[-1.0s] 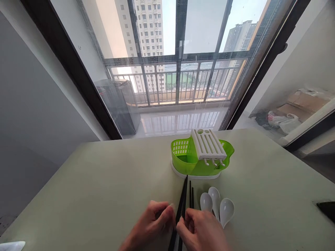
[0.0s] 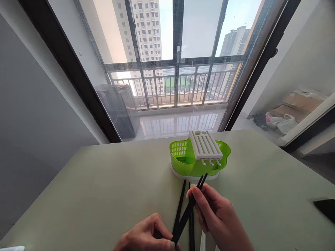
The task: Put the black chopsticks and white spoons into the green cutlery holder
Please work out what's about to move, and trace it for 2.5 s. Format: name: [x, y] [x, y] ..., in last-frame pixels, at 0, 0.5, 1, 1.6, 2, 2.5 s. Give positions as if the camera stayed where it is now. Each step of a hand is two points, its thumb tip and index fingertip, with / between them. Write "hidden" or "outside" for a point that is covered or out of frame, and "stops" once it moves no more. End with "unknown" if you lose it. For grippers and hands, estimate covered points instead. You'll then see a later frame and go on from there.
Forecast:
pair of black chopsticks: [188, 211] [188, 212] [189, 209] [188, 205] [186, 199] [206, 140]
left hand: [174, 248]/outside [173, 240]/outside [172, 237]/outside [172, 229]/[177, 242] [171, 219]/[180, 229] [167, 201]/[173, 208]
right hand: [193, 188]/[190, 202] [191, 193]/[189, 208] [190, 193]/[189, 208] [197, 186]/[196, 200] [196, 175]/[199, 188] [231, 105]/[227, 120]

